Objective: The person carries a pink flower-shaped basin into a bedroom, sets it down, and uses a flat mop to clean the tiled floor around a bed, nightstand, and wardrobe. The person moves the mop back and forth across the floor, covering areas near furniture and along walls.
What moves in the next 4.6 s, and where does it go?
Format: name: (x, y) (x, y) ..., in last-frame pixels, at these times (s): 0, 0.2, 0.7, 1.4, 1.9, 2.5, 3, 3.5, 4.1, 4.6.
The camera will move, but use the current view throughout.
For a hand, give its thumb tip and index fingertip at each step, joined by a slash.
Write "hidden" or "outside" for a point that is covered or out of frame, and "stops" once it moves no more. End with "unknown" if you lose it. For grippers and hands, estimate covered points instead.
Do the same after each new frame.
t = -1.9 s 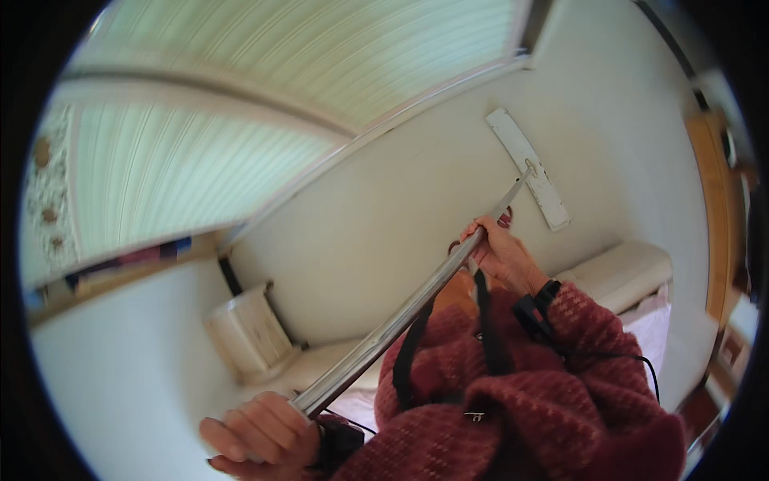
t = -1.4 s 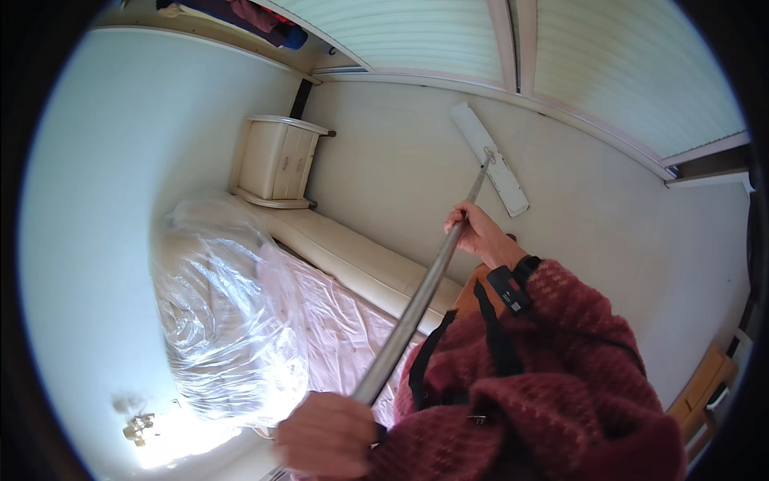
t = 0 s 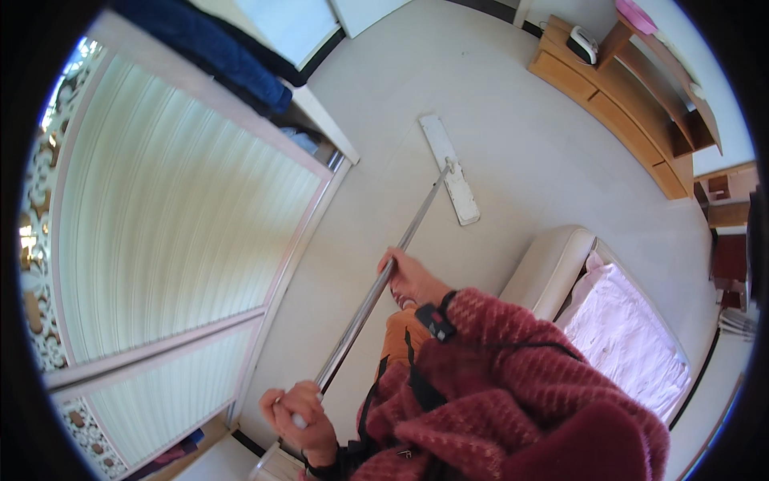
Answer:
flat mop with metal pole and white head: (400, 250) (398, 222) (438, 108) (476, 26) outside outside (500, 22) (541, 58) (546, 41) (620, 84)
left hand: (274, 404)/(279, 391) (252, 382)/(251, 366) (321, 172)/(324, 162) (488, 26)/(474, 35) outside outside (535, 10)/(524, 17) (624, 43)/(622, 47) (616, 13)/(614, 18) (687, 92)/(685, 101)
right hand: (388, 248)/(389, 256) (376, 243)/(374, 246) (418, 138)/(414, 147) (462, 57)/(460, 60) (463, 19)/(465, 22) (473, 13)/(476, 16) (472, 38)/(474, 38) (495, 93)/(496, 92) (498, 79)/(498, 75) (565, 94)/(565, 97)

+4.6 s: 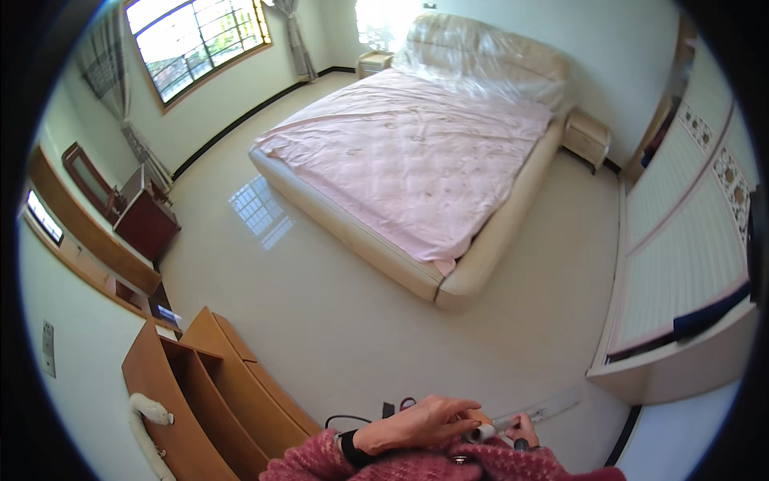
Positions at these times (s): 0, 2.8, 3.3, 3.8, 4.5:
flat mop with metal pole and white head: (511, 424) hidden hidden (253, 177) (228, 146)
left hand: (471, 422)/(477, 404) (204, 149)/(207, 151) (212, 133)/(214, 135) (211, 121)/(215, 121) (213, 124)/(218, 123)

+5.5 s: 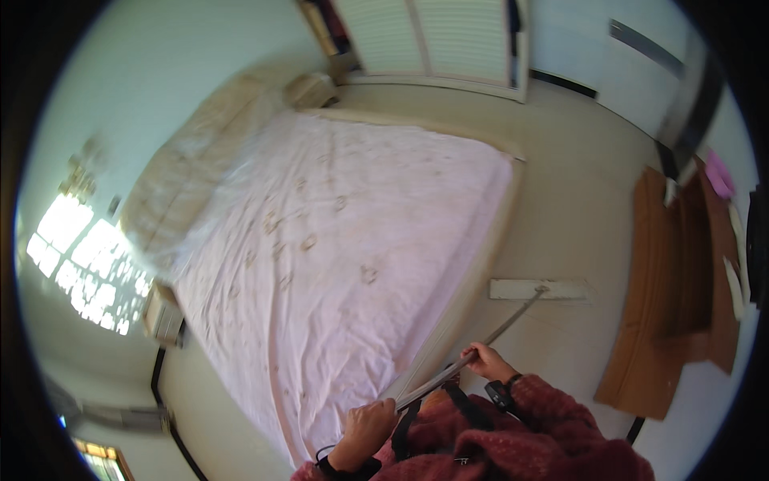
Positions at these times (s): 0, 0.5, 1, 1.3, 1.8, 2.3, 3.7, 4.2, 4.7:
flat mop with metal pole and white head: (478, 350) (546, 243) (584, 170) (596, 136) (606, 110) (581, 82) (627, 82) (649, 96) (640, 91)
left hand: (399, 416)/(383, 415) (495, 283)/(484, 273) (573, 163)/(565, 170) (589, 118)/(583, 124) (603, 93)/(596, 96) (591, 63)/(584, 66) (608, 51)/(606, 52) (631, 67)/(629, 69) (620, 52)/(616, 55)
right hand: (471, 344)/(469, 345) (515, 260)/(517, 262) (556, 185)/(560, 187) (574, 154)/(577, 155) (590, 125)/(591, 125) (565, 96)/(566, 96) (616, 83)/(617, 84) (639, 102)/(638, 100) (627, 90)/(627, 89)

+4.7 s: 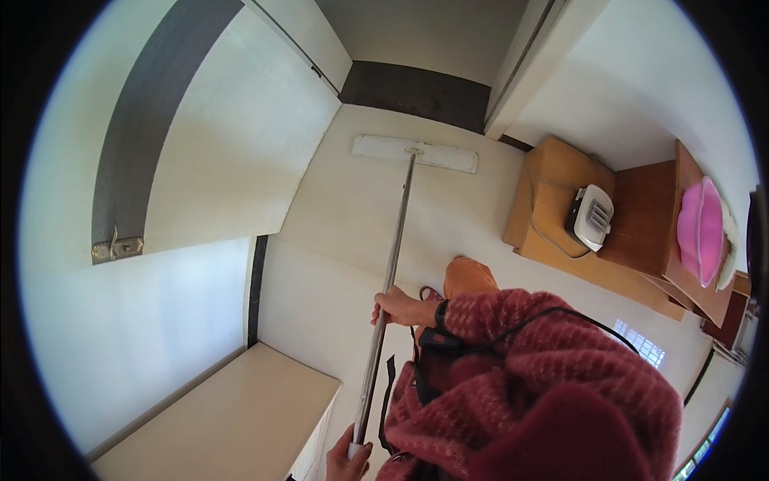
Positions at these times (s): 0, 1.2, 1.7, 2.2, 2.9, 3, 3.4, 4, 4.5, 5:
flat mop with metal pole and white head: (390, 274) (396, 70) (343, 184) (349, 286) (406, 226) (395, 237) (347, 255) (328, 257) (274, 407) (214, 430)
left hand: (370, 444)/(356, 427) (393, 150)/(384, 153) (241, 368)/(238, 349) (208, 411)/(210, 394) (340, 394)/(338, 378) (330, 405)/(329, 389) (308, 435)/(302, 424) (307, 435)/(301, 422) outside outside
right hand: (375, 300)/(377, 306) (390, 96)/(391, 101) (328, 210)/(327, 214) (322, 309)/(321, 311) (400, 248)/(398, 255) (386, 261)/(386, 268) (339, 285)/(340, 290) (341, 274)/(340, 280) (309, 414)/(313, 416) (209, 271)/(206, 268)

